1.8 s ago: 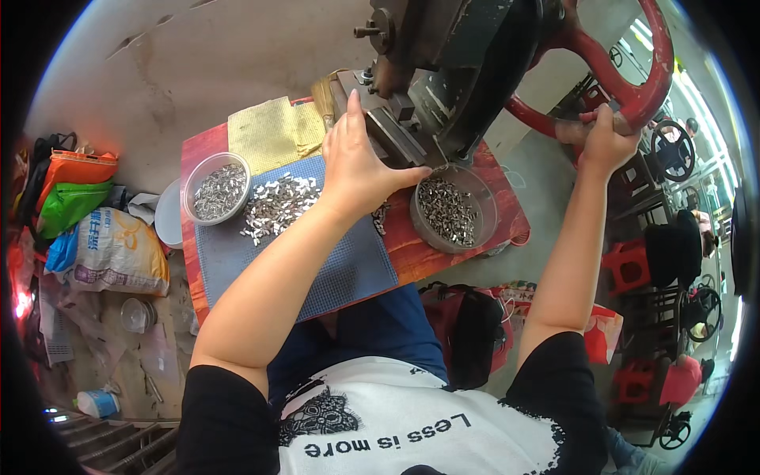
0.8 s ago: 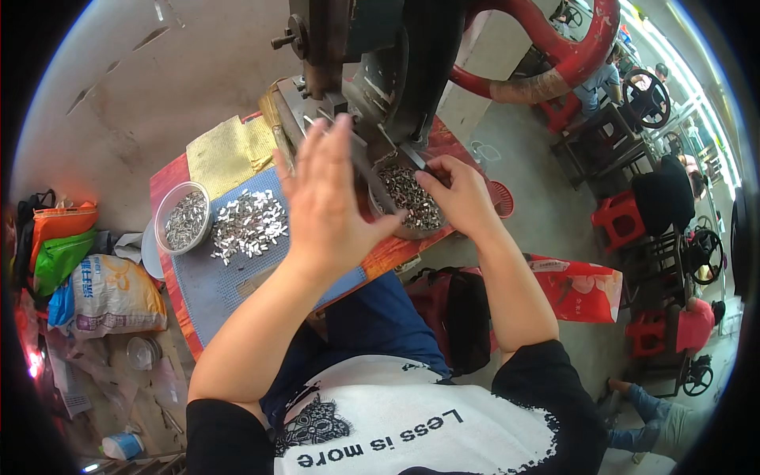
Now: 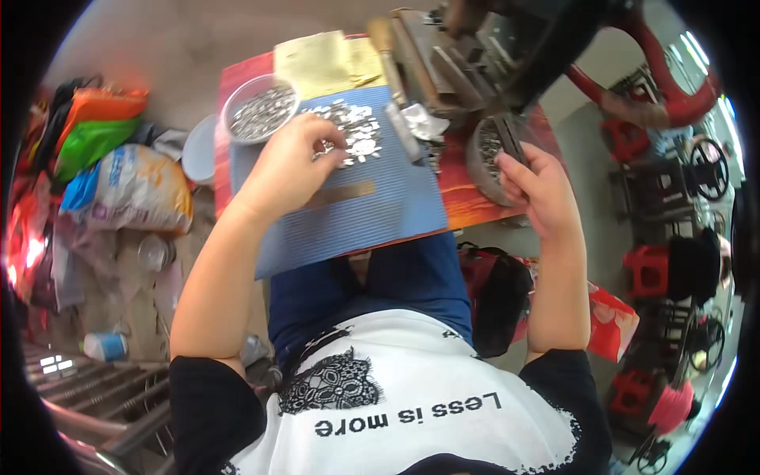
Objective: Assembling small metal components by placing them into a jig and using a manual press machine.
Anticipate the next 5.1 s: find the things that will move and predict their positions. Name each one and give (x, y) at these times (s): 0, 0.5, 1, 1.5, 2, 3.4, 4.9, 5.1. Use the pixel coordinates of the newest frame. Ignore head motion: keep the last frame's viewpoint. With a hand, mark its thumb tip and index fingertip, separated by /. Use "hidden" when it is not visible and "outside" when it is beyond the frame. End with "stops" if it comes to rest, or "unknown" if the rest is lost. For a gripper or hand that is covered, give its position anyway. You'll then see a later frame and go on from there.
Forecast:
dark slotted metal jig: (511, 141) (403, 174) (335, 204) stops
left hand: (340, 160)/(339, 149) (307, 189)/(303, 182) (313, 135)/(315, 114) (493, 400)/(501, 381) (328, 251)/(346, 238) (355, 215)/(332, 182) (263, 344)/(276, 355) (266, 338)/(289, 343)
right hand: (501, 158)/(497, 164) (394, 191)/(397, 168) (371, 285)/(380, 268) (476, 385)/(480, 380) (461, 385)/(464, 383) (353, 137)/(338, 117) (462, 350)/(454, 362) (473, 363)/(462, 374)

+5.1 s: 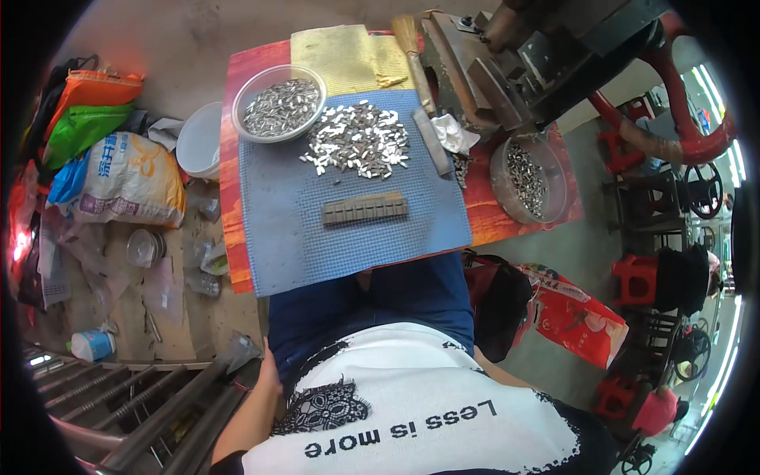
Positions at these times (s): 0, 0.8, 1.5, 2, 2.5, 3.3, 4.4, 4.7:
left hand: (264, 338)/(286, 342) (265, 356)/(263, 350) (318, 172)/(320, 162) (335, 180)/(331, 173) (335, 177)/(330, 171) (328, 203)/(321, 197) (344, 168)/(343, 159) (336, 181)/(332, 175)
right hand: (470, 366)/(459, 376) (476, 308)/(482, 312) (381, 175)/(380, 165) (395, 187)/(399, 180) (405, 201)/(407, 194) (400, 172)/(406, 165) (394, 183)/(391, 174) (385, 170)/(384, 157)

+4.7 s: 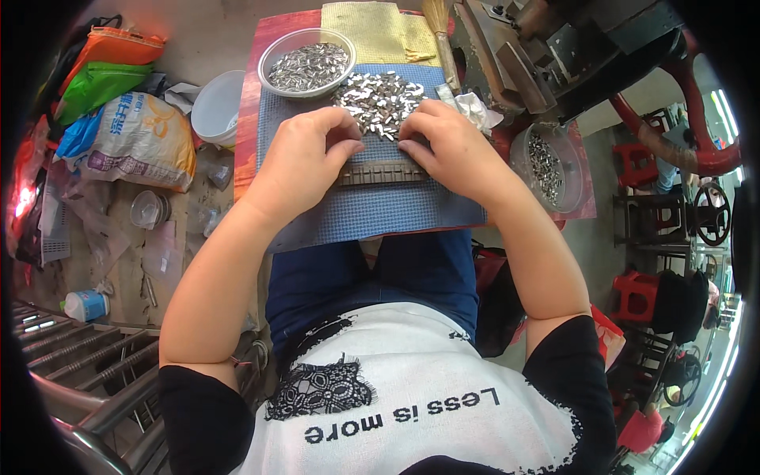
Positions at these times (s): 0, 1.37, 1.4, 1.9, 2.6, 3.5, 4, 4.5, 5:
dark slotted metal jig: (381, 175) (381, 175) (381, 175) (381, 175) (381, 175) (381, 175) (381, 175) (372, 176) (364, 173)
left hand: (356, 145)/(352, 139) (362, 153)/(366, 141) (366, 148)/(372, 135) (379, 120)/(379, 106) (359, 173)/(356, 165) (336, 136)/(331, 129) (357, 168)/(351, 161) (346, 178)/(342, 161) (343, 186)/(340, 165)
right hand: (406, 141)/(406, 129) (405, 137)/(410, 129) (404, 137)/(409, 128) (387, 169)/(390, 159) (388, 147)/(392, 141) (380, 174)/(380, 162) (396, 162)/(399, 154) (395, 177)/(394, 170) (384, 170)/(402, 159)

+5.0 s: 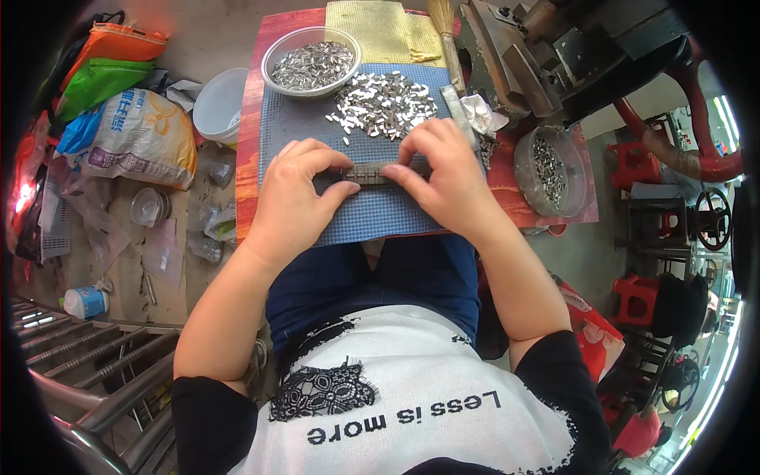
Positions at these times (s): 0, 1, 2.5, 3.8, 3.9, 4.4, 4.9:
dark slotted metal jig: (369, 176) (387, 178) (387, 178) (341, 176) (340, 176) (363, 177) (361, 176)
left hand: (347, 188)/(345, 166) (310, 72)/(313, 64) (312, 59)/(298, 51) (361, 183)/(339, 172) stops
right hand: (389, 172)/(407, 162) (358, 68)/(369, 70) (309, 38)/(321, 43) (354, 168)/(362, 158) (353, 167)/(361, 157) (382, 170)/(387, 160) (372, 171)/(388, 158)

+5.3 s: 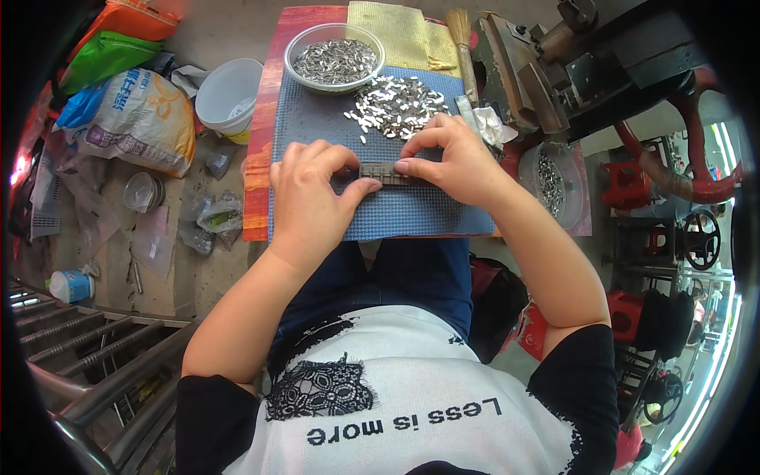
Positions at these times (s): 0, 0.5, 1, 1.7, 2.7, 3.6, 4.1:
dark slotted metal jig: (382, 175) (397, 176) hidden hidden (388, 177) (399, 178) (401, 177)
flat silver metal bar: (467, 118) (467, 118) (467, 118) (467, 118) (467, 118) (467, 118) (472, 132)
right hand: (400, 171)/(408, 159) (426, 171)/(430, 165) (421, 166)/(424, 162) (429, 174)/(429, 166) (389, 165)/(396, 158) (455, 83)/(460, 80) (467, 146)/(479, 138)

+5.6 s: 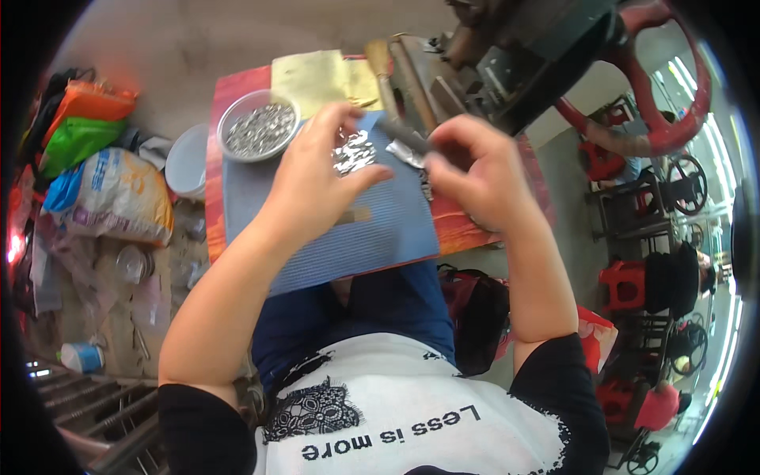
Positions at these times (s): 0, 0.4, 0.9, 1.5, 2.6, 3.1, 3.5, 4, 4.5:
dark slotted metal jig: (410, 137) (466, 101) (465, 103) (472, 110) (451, 80) (469, 106) (469, 107) (518, 122) (509, 177)
flat silver metal bar: hidden hidden hidden (508, 83) (649, 132) (648, 133) (647, 132) (596, 146) (530, 167)
red press handwheel: (641, 85) (641, 85) (641, 85) (641, 85) (656, 97) (653, 97) (653, 97) (654, 108) (654, 108)
left hand: (383, 172)/(359, 119) (491, 146)/(443, 55) (487, 147)/(435, 59) (491, 150)/(441, 52) (477, 111)/(431, 33) (488, 147)/(433, 56) (488, 146)/(429, 57) (517, 169)/(514, 50) (501, 215)/(514, 112)
right hand: (429, 163)/(437, 147) (483, 114)/(494, 111) (493, 92)/(491, 99) (499, 94)/(504, 95) (655, 131)/(664, 135) (645, 131)/(655, 135) (645, 130)/(655, 136) (605, 141)/(602, 147) (522, 182)/(521, 181)

